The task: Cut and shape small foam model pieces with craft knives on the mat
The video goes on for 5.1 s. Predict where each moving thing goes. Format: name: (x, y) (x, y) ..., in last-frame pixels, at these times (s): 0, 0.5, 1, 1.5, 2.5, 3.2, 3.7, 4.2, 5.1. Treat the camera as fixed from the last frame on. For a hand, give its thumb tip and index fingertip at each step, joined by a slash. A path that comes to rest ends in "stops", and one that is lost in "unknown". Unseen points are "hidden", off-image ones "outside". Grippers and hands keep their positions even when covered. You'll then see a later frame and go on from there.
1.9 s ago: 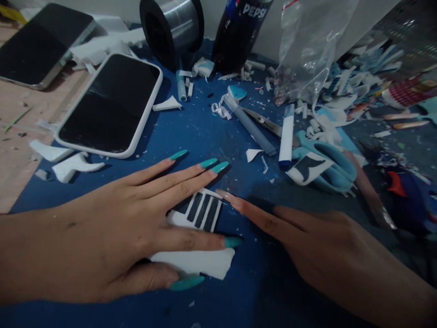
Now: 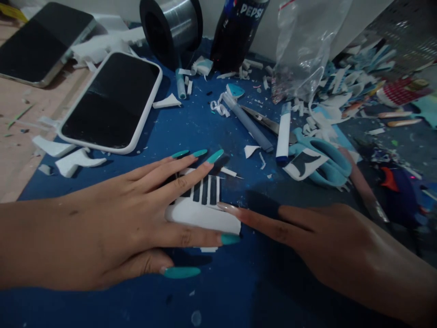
left hand: (171, 255)/(227, 238) (169, 246)/(227, 243) (169, 241)/(227, 242) (172, 250)/(228, 244) (170, 244)/(228, 240) (174, 234)/(229, 242) (177, 236)/(228, 238) (171, 246)/(230, 243) (170, 237)/(228, 244)
right hand: (300, 222)/(235, 205) (304, 225)/(234, 208) (306, 228)/(234, 208) (300, 225)/(234, 208) (294, 220)/(229, 206) (304, 229)/(235, 207) unknown

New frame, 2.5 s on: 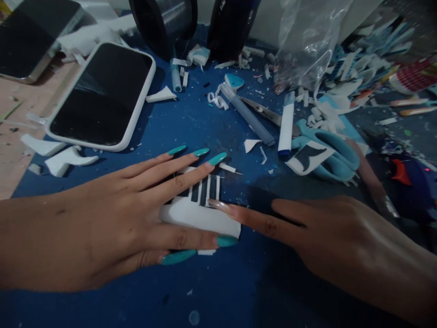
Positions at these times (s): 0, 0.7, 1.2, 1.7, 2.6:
left hand: (166, 243)/(225, 239) (170, 234)/(226, 241) (173, 235)/(225, 237) (167, 245)/(226, 242) (166, 236)/(225, 244)
right hand: (296, 217)/(227, 203) (307, 226)/(233, 204) unknown

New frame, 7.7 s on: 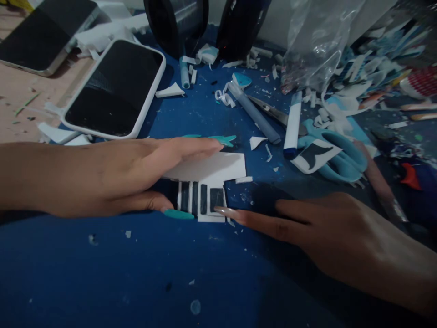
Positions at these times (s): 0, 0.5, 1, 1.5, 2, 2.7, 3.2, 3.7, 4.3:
right hand: (308, 214)/(233, 205) (307, 214)/(234, 205) (307, 215)/(238, 206) (303, 215)/(230, 207) (299, 217)/(229, 208) (307, 221)/(235, 210) (321, 220)/(237, 211) (317, 216)/(235, 209) (320, 224)/(242, 211)

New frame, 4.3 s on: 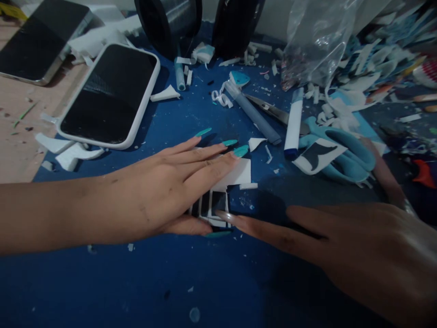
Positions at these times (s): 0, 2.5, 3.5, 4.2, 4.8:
white foam model piece with black stripes: (212, 188) (212, 192) (217, 194) (208, 186) (207, 174)
left hand: (215, 231)/(260, 156) (211, 249)/(248, 170) (209, 234)/(251, 171) (208, 223)/(248, 168) (207, 211)/(241, 159)
right hand: (323, 229)/(239, 217) (327, 237)/(248, 221) (338, 255)/(263, 234) (324, 216)/(251, 200) (295, 207)/(240, 195)

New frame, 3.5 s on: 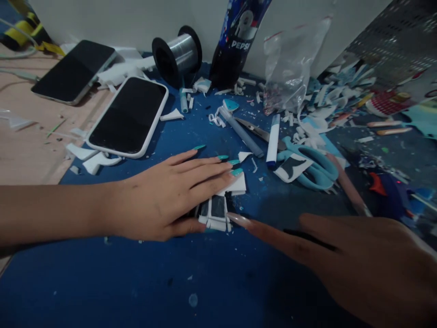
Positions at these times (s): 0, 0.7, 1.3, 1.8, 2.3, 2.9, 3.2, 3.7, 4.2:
white foam model piece with black stripes: (213, 195) (205, 189) (205, 180) stops
left hand: (206, 229)/(239, 177) (206, 220)/(237, 175) (205, 210)/(232, 168) (206, 207)/(229, 167) (207, 208)/(229, 167) (205, 205)/(228, 175) (206, 202)/(229, 174) stops
right hand: (304, 241)/(247, 224) (294, 212)/(239, 200) (274, 207)/(232, 197) (277, 208)/(227, 198) (277, 209)/(225, 196) (278, 208)/(229, 198) (277, 209)/(227, 197) (277, 208)/(227, 198) (276, 205)/(223, 196)

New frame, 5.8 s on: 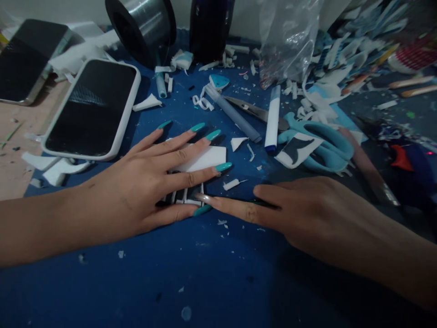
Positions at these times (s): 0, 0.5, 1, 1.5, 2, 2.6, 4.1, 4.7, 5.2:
left hand: (194, 201)/(224, 169) (193, 199)/(221, 168) (194, 210)/(221, 167) (194, 209)/(221, 167) (195, 210)/(222, 166) (188, 228)/(215, 146) (178, 219)/(208, 144) (203, 223)/(217, 133) (199, 212)/(216, 135)
right hand: (281, 195)/(215, 192) (284, 197)/(214, 191) (273, 197)/(209, 195) (280, 198)/(212, 194) (272, 199)/(212, 197) (274, 201)/(214, 200) (274, 191)/(228, 183) (280, 191)/(228, 181) (282, 189)/(227, 181)

